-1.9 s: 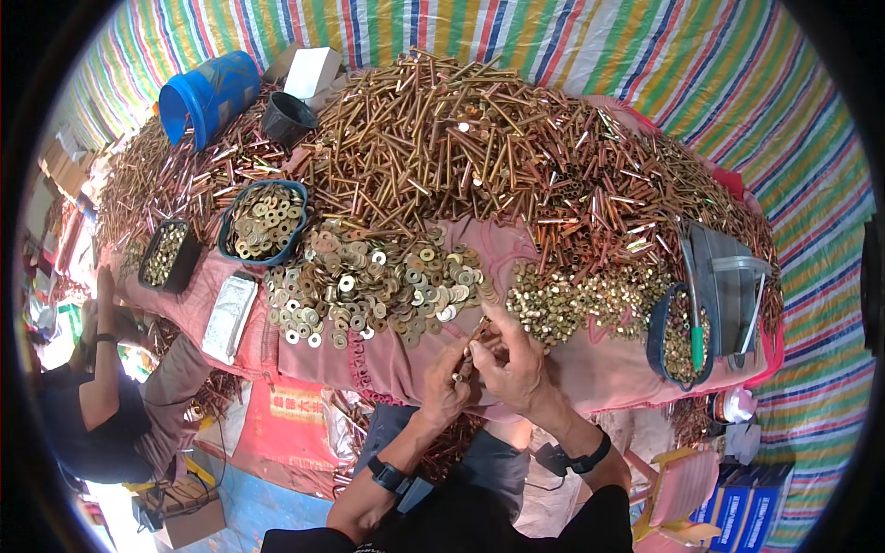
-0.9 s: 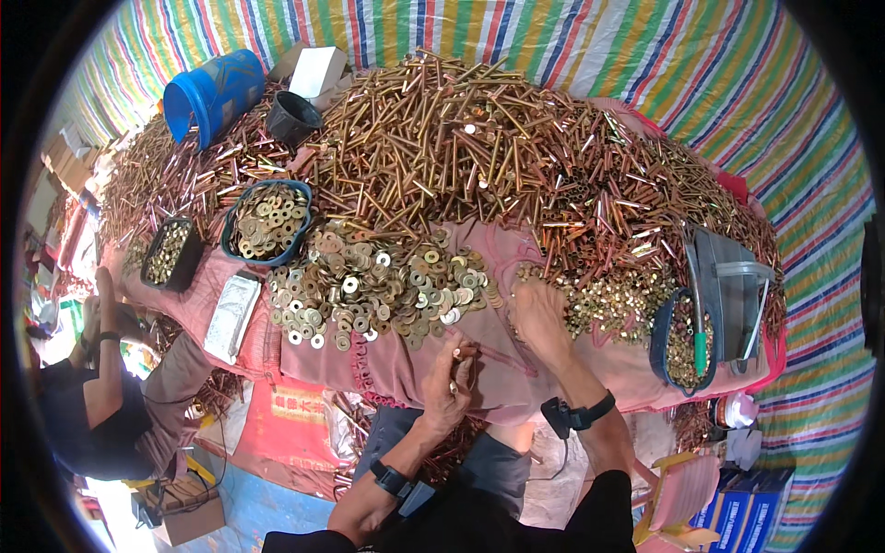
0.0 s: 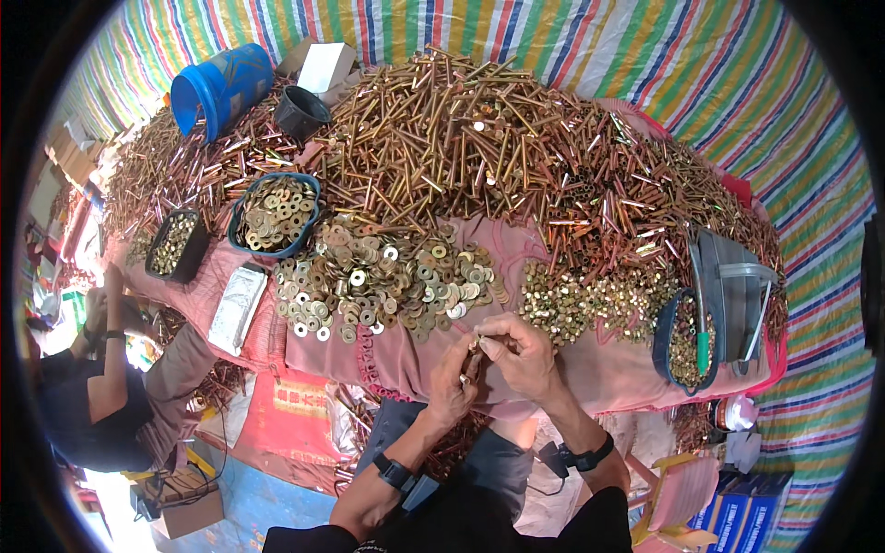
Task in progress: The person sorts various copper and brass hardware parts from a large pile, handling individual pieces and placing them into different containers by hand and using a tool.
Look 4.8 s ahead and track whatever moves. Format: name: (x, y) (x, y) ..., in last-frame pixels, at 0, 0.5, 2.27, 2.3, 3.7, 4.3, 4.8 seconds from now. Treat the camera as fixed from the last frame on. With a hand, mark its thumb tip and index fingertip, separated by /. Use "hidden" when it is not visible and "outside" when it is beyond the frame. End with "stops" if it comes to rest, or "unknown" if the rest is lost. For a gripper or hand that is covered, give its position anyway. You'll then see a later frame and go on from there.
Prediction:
brass-colored anchor bolt: (463, 380) (463, 380) (461, 384) (462, 384) (450, 367) (453, 362) (463, 360)
flat metal washer: hidden hidden hidden hidden (478, 282) (454, 355) (463, 357)
left hand: (475, 357)/(474, 333) (474, 365)/(477, 338) (470, 377)/(475, 355) (469, 377)/(476, 355) (467, 345)/(469, 337) (468, 359)/(462, 332) (477, 356)/(471, 326)
right hand: (485, 342)/(482, 330) (476, 351)/(474, 336) (466, 367)/(482, 353) (465, 367)/(481, 353) (473, 284)/(477, 281) (459, 349)/(460, 353) (558, 282)/(548, 274)

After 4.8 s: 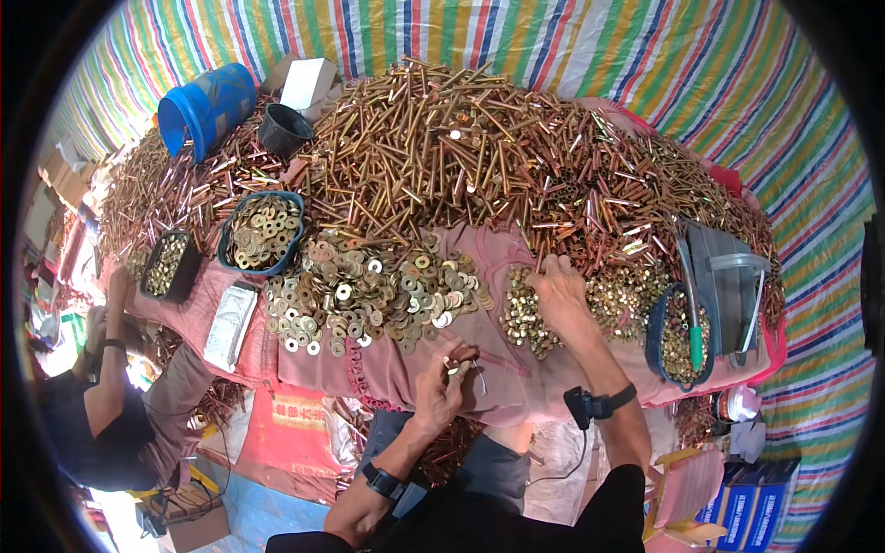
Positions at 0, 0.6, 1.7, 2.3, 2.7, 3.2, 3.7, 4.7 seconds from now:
copper-colored sleeve tube: hidden (471, 343) (454, 367) (457, 366) (460, 368) (458, 372) (460, 373) hidden
small brass nut: hidden hidden hidden (499, 287) (464, 356) (459, 360) hidden hidden
left hand: (466, 364)/(458, 334) (468, 366)/(470, 344) (467, 371)/(451, 339) (468, 370)/(459, 341) (466, 368)/(460, 341) (467, 372)/(465, 356) (466, 374)/(463, 362) (473, 380)/(474, 371)
right hand: (545, 286)/(534, 278) (480, 335)/(483, 320) (515, 270)/(521, 267) (501, 291)/(501, 287) (471, 359)/(462, 350) (460, 366)/(463, 358) (458, 372)/(459, 351) (658, 307)/(668, 300)

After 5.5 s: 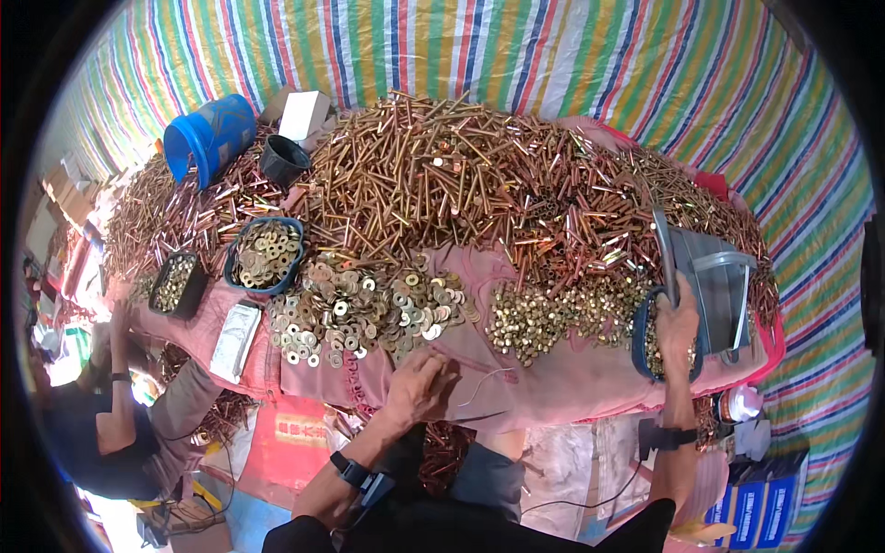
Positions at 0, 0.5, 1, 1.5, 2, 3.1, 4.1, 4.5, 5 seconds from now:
metal hand rake with green grip: (671, 276) (483, 171) (466, 220) (479, 280) (474, 230) (495, 214) (484, 271) (650, 274) (668, 290)
right hand: (663, 295)/(678, 269) (487, 206)/(486, 155) (466, 269)/(480, 212) (480, 329)/(492, 273) (475, 274)/(486, 221) (496, 265)/(513, 209) (488, 325)/(508, 271) (638, 307)/(658, 269) (656, 308)/(659, 298)

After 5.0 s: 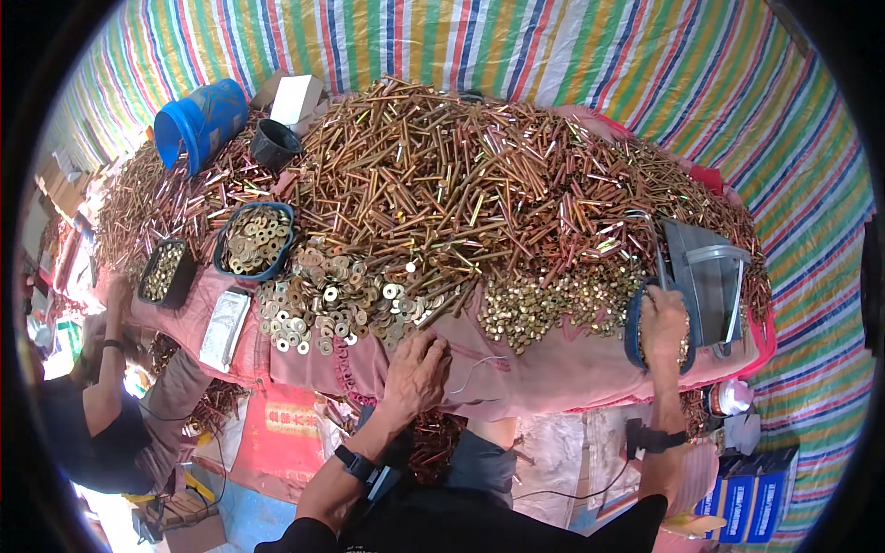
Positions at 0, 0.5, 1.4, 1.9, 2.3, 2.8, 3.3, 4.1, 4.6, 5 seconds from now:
bunch of brass-colored bolts: hidden hidden hidden (457, 291) (443, 290) (443, 318) (437, 338) (422, 344) stops
left hand: (446, 361)/(445, 342) (434, 361)/(433, 348) (441, 366)/(441, 352) (443, 366)/(442, 353) (444, 367)/(443, 352) (426, 346)/(423, 337) (429, 349)/(435, 340) (429, 343)/(418, 322) (423, 336)/(425, 335) (421, 336)/(425, 336)
right hand: (649, 299)/(653, 289) (452, 322)/(442, 310) (480, 304)/(467, 297) (460, 297)/(455, 289) (447, 293)/(444, 283) (458, 317)/(442, 304) (448, 339)/(443, 329) (429, 333)/(422, 335) (430, 291)/(426, 277) (467, 284)/(473, 276)

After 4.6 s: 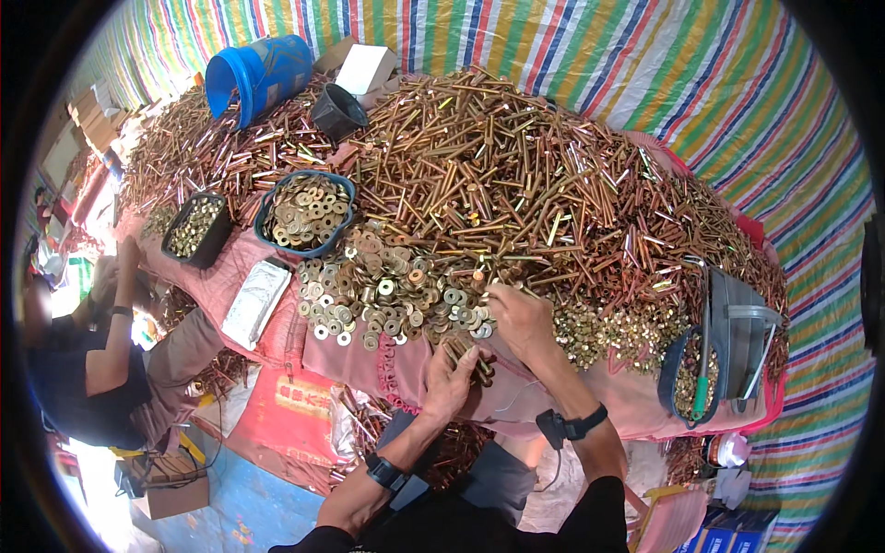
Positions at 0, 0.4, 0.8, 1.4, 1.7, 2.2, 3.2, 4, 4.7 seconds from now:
left hand: (475, 347)/(475, 345) (474, 347)/(475, 346) (478, 350)/(475, 346) (481, 352)/(478, 342) (479, 349)/(478, 346) (485, 357)/(482, 351) (488, 371)/(490, 359) (500, 369)/(499, 364) (499, 372)/(499, 365)
right hand: (491, 301)/(490, 287) (527, 300)/(534, 293) (510, 306)/(520, 307) (485, 362)/(481, 346) (515, 356)/(518, 343) (503, 350)/(512, 333) (488, 337)/(492, 329) (526, 346)/(520, 335) (539, 343)/(532, 337)

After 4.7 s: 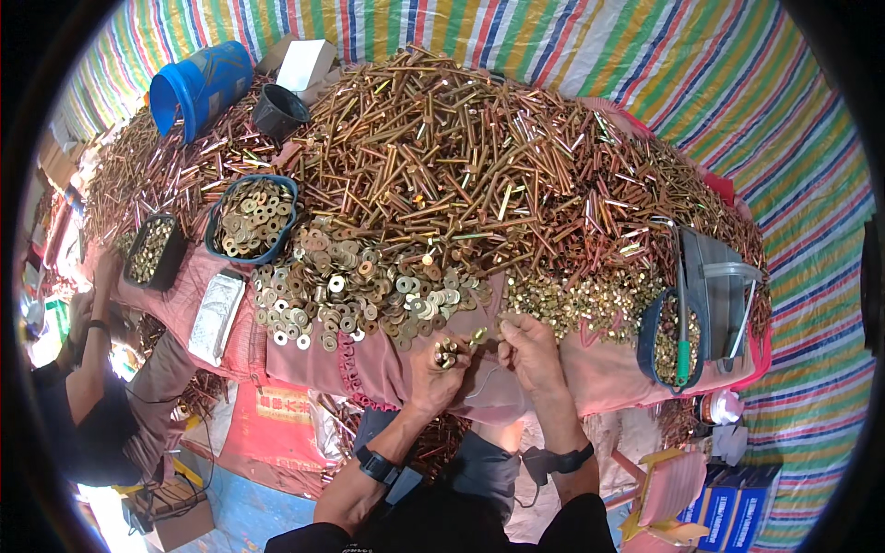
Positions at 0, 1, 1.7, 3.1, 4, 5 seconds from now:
copper-colored sleeve tube: hidden hidden (509, 332) (467, 339) (470, 346) (465, 348)
left hand: (465, 357)/(464, 350) (463, 352)/(460, 338) (464, 355)/(465, 335) (463, 349)/(460, 329) (460, 357)/(467, 336) (461, 356)/(468, 340)
right hand: (503, 323)/(496, 317) (578, 284)/(575, 268) (504, 337)/(520, 306) (513, 337)/(516, 325) (479, 338)/(484, 320) (469, 347)/(477, 326)

